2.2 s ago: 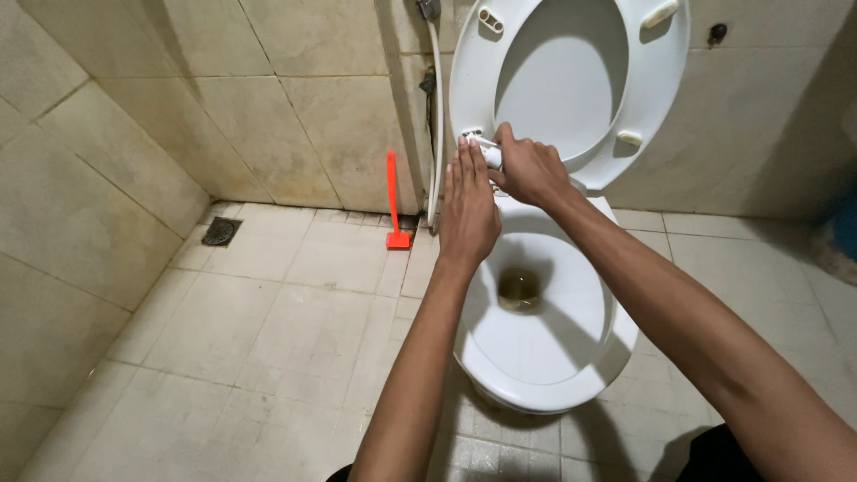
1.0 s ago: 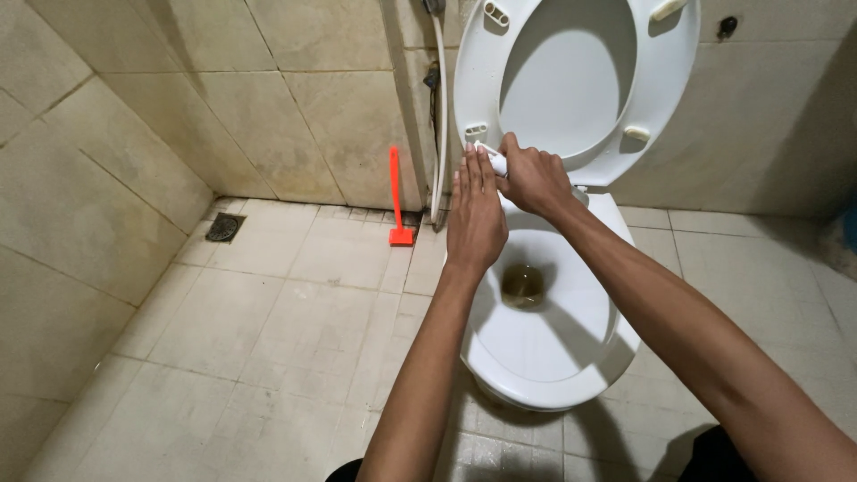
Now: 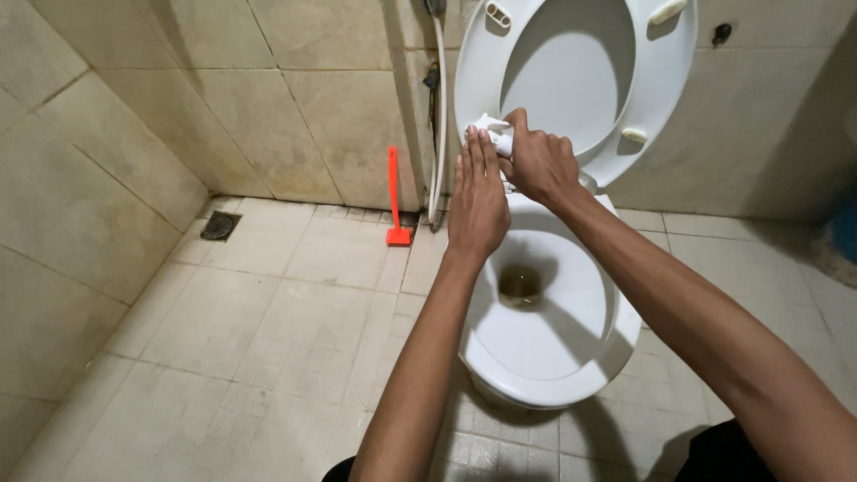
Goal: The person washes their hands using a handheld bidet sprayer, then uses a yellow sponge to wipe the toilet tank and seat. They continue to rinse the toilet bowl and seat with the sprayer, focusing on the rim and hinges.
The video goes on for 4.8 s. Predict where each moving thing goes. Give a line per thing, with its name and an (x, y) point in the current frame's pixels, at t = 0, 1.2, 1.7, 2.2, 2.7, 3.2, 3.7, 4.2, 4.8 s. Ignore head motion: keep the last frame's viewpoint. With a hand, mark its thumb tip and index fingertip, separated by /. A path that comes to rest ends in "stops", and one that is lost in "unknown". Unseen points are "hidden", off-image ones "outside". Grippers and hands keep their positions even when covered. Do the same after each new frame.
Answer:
clear spray bottle with white trigger head: (503, 142) (512, 208) (515, 219) (515, 218) (517, 219) (529, 220) (522, 204) (523, 149) (533, 109)
left hand: (484, 191)/(479, 132) (499, 249)/(493, 198) (505, 258)/(496, 206) (502, 263)/(494, 209) (507, 268)/(498, 212) (513, 270)/(511, 214) (512, 256)/(505, 197) (512, 199)/(503, 141) (515, 166)/(509, 101)
right hand: (495, 156)/(514, 127) (509, 224)/(526, 197) (509, 229)/(522, 208) (506, 231)/(524, 204) (512, 232)/(526, 207) (523, 234)/(538, 208) (518, 217)/(534, 189) (517, 163)/(535, 132) (522, 125)/(543, 85)

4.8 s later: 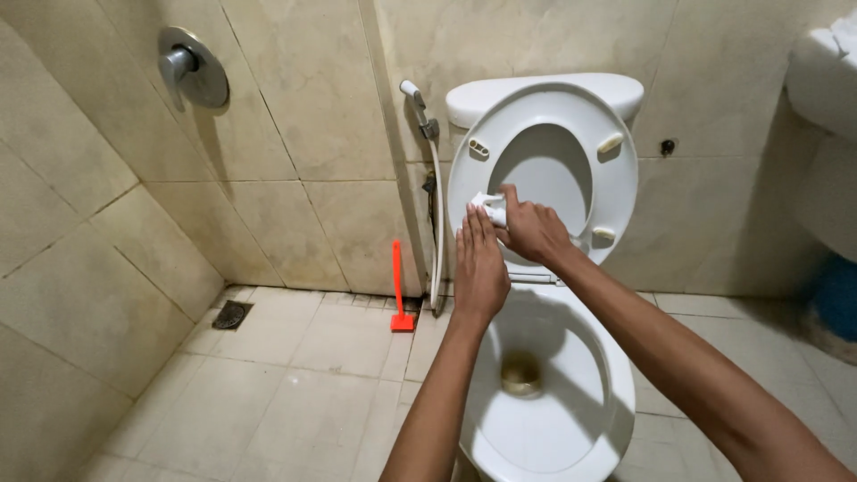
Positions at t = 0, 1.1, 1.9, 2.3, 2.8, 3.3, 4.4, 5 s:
clear spray bottle with white trigger head: (498, 214) (499, 177) (514, 178) (529, 179) (543, 183) (563, 192) (580, 190) (563, 190)
left hand: (487, 259)/(477, 209) (484, 218)/(477, 164) (499, 221)/(493, 168) (512, 222)/(509, 170) (526, 228)/(524, 174) (546, 239)/(543, 182) (566, 235)/(565, 176) (549, 236)/(546, 178)
right hand: (490, 227)/(504, 197) (488, 185)/(511, 168) (512, 193)/(528, 166) (528, 193)/(543, 164) (542, 197)/(558, 169) (559, 203)/(577, 177) (574, 199)/(602, 173) (554, 199)/(581, 180)

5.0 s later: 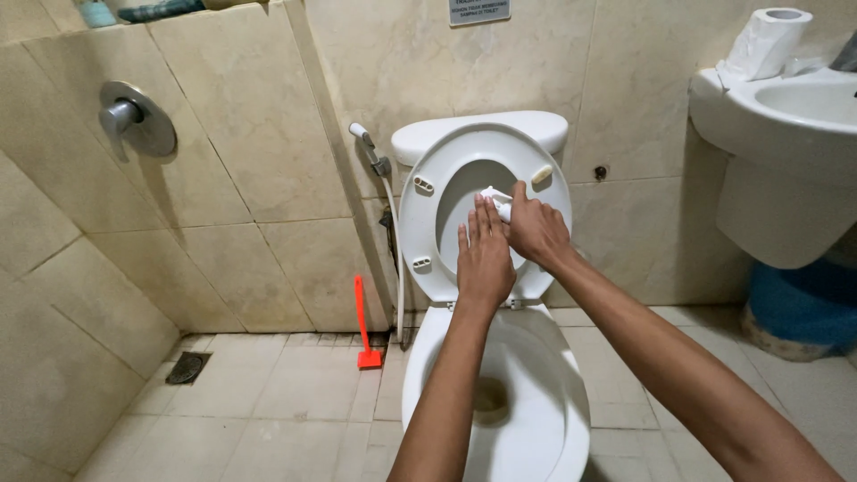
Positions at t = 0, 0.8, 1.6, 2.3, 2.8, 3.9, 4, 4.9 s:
clear spray bottle with white trigger head: (505, 210) (474, 209) (458, 212) (449, 213) (458, 211) (531, 231) (535, 235) (545, 248)
left hand: (495, 255)/(486, 201) (464, 250)/(455, 199) (448, 251)/(437, 201) (436, 253)/(429, 205) (447, 249)/(438, 202) (517, 275)/(513, 224) (529, 280)/(518, 229) (529, 288)/(530, 241)
right hand: (497, 219)/(521, 200) (467, 216)/(487, 198) (458, 221)/(469, 203) (445, 224)/(459, 206) (453, 218)/(466, 196) (528, 240)/(543, 214) (533, 246)/(550, 221) (537, 254)/(553, 231)

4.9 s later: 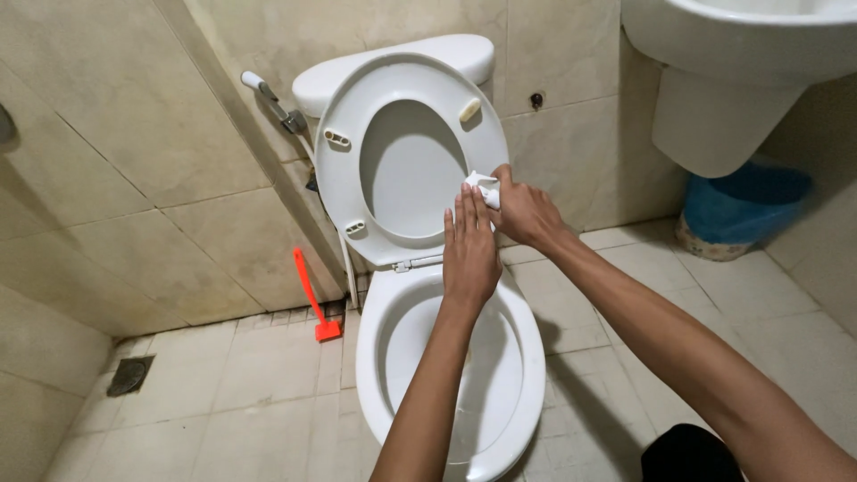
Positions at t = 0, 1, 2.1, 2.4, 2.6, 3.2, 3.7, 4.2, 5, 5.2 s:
clear spray bottle with white trigger head: (491, 195) (479, 186) (496, 220) (501, 224) (507, 231) (519, 243) (520, 258) (515, 260) (504, 266) (499, 271)
left hand: (479, 242)/(473, 191) (469, 238)/(461, 179) (482, 264)/(479, 216) (487, 269)/(483, 221) (493, 274)/(491, 227) (500, 286)/(502, 236) (507, 297)/(504, 251) (499, 306)/(500, 255) (492, 310)/(487, 264) (491, 314)/(483, 268)
right hand: (484, 203)/(499, 176) (470, 192)/(483, 177) (487, 225)/(505, 207) (492, 232)/(510, 209) (500, 237)/(513, 219) (510, 252)/(523, 229) (511, 266)/(527, 246) (509, 272)/(523, 253) (497, 279)/(511, 255) (495, 283)/(508, 258)

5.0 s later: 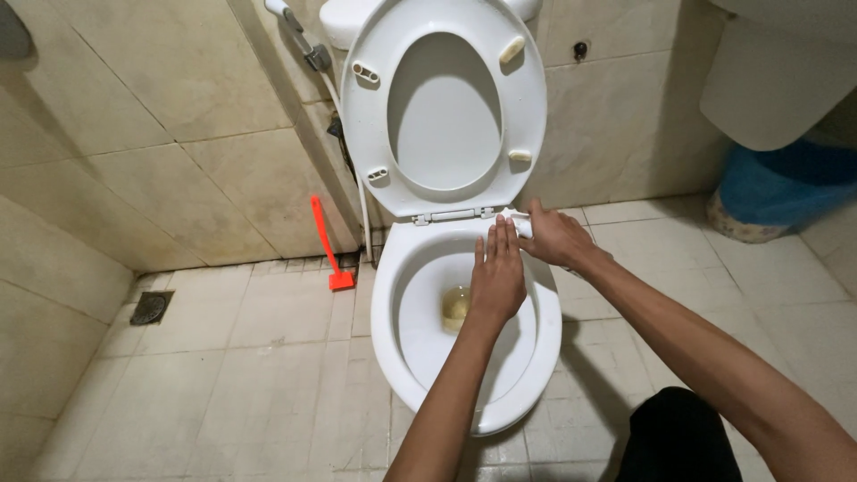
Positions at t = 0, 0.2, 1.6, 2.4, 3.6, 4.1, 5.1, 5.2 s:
clear spray bottle with white trigger head: (524, 226) (518, 230) (503, 241) (479, 189) (457, 185) (461, 191) (458, 208) (458, 209)
left hand: (507, 270)/(506, 222) (505, 274)/(501, 226) (492, 289)/(485, 240) (457, 237)/(459, 177) (429, 233)/(429, 173) (447, 212)/(431, 176) (437, 203)/(433, 189) (435, 204)/(430, 190)
right hand: (515, 239)/(531, 215) (512, 243)/(528, 218) (494, 252)/(506, 230) (472, 209)/(479, 163) (452, 201)/(467, 153) (456, 208)/(464, 158) (453, 228)/(476, 188) (451, 225)/(468, 207)

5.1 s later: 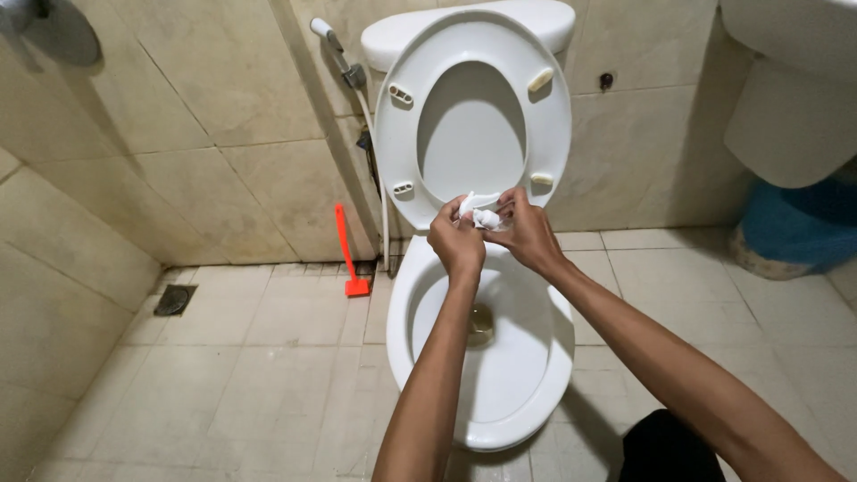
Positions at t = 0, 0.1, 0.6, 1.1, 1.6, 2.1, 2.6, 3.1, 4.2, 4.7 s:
clear spray bottle with white trigger head: (487, 218) (487, 219) (471, 235) (482, 214) (491, 204) (492, 197) (486, 189) (483, 194) (479, 202) (476, 204)
left hand: (467, 211)/(464, 199) (466, 213)/(461, 199) (446, 230)/(443, 217) (474, 224)/(462, 193) (473, 233)/(469, 188) (467, 241)/(466, 192) (463, 239)/(459, 188) (459, 239)/(460, 188) (450, 248)/(461, 197) (452, 250)/(457, 201)
right hand: (481, 236)/(505, 200) (479, 234)/(496, 217) (464, 255)/(483, 213) (482, 231)/(479, 197) (484, 217)/(489, 191) (494, 199)/(502, 188) (490, 194)/(497, 181) (484, 204)/(491, 184) (469, 214)/(486, 183) (466, 220)/(484, 185)

